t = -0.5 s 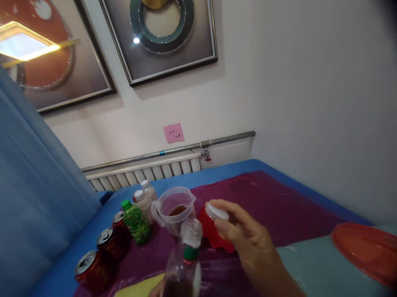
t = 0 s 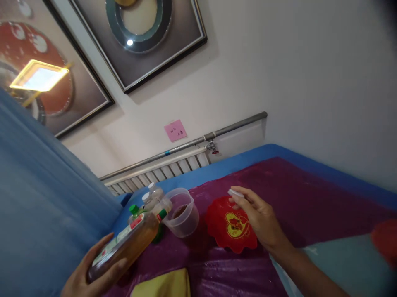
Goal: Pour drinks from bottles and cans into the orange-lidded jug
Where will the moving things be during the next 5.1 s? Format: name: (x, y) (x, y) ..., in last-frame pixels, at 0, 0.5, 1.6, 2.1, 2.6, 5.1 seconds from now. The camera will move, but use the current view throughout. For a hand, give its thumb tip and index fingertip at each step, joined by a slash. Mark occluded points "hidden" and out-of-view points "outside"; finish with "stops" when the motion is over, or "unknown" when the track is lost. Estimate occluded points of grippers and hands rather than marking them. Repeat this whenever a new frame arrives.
clear tea bottle with green neck label: (127, 245) hidden (149, 248) (190, 285) outside hidden
white cap of tea bottle: (236, 194) (232, 194) (235, 199) (213, 222) (211, 236) hidden
right hand: (232, 194)/(229, 189) (233, 198)/(230, 191) (226, 201)/(227, 196) (196, 235)/(192, 220) (190, 252)/(186, 233) (230, 194)/(225, 191)

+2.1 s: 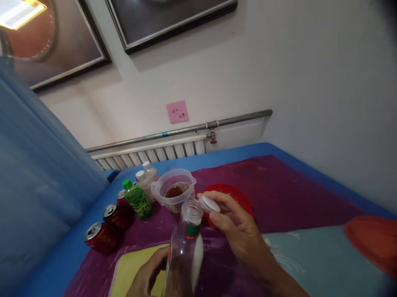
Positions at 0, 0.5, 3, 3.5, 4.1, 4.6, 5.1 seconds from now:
clear tea bottle with green neck label: (185, 257) (192, 268) hidden hidden hidden (123, 206) (123, 206)
white cap of tea bottle: (210, 204) (205, 216) hidden hidden hidden (115, 200) (115, 200)
orange jug lid: (374, 242) (374, 242) (374, 242) outside (248, 214) (193, 191) (164, 168)
left hand: outside/(178, 244) outside/(183, 251) unknown
right hand: (207, 213)/(201, 198) (198, 228)/(192, 210) (231, 180)/(227, 177) (349, 246)/(334, 230) (304, 223)/(292, 225) (234, 191)/(221, 188) (229, 167)/(227, 166)

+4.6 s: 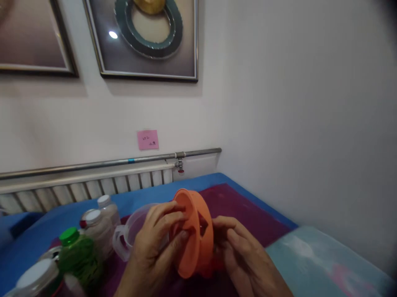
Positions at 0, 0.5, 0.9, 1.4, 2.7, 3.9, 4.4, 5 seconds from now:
orange jug lid: (193, 233) (149, 205) (164, 213) (165, 216) (167, 220) (175, 213) stops
left hand: (182, 229)/(189, 219) (140, 207)/(141, 197) (150, 216)/(151, 209) (149, 220)/(153, 214) (154, 222)/(157, 220) (166, 221)/(162, 215) (168, 217)/(160, 218) (166, 217)/(163, 219)
right hand: (227, 227)/(212, 224) (204, 198)/(201, 197) (207, 203)/(204, 201) (206, 204)/(202, 204) (201, 211)/(196, 211) (185, 229)/(177, 212) (183, 225)/(176, 215) (178, 227)/(175, 217)

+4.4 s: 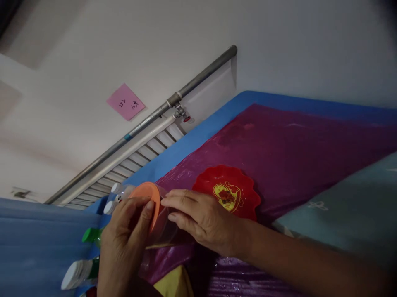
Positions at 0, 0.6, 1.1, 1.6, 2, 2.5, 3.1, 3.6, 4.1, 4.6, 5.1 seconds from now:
orange jug lid: (145, 207) (146, 211) (144, 209) (144, 216) (146, 215) (147, 217) (152, 218) (143, 211) (145, 211) (144, 211) (141, 216)
left hand: (152, 207)/(150, 205) (149, 208)/(153, 206) (151, 206)/(155, 206) (153, 209)/(158, 209) (158, 210)/(161, 209) (157, 216)/(162, 211) (160, 219)/(166, 213) (152, 208)/(157, 207) (152, 211)/(154, 206) (151, 209)/(156, 205) (125, 204)/(120, 188)
right hand: (171, 214)/(157, 207) (175, 208)/(166, 200) (177, 228)/(169, 193) (184, 233)/(173, 196) (181, 216)/(171, 204) (180, 209)/(175, 206) (181, 208)/(176, 206) (175, 211)/(169, 210) (182, 221)/(169, 209) (181, 218)/(169, 209) (184, 213)/(176, 203)

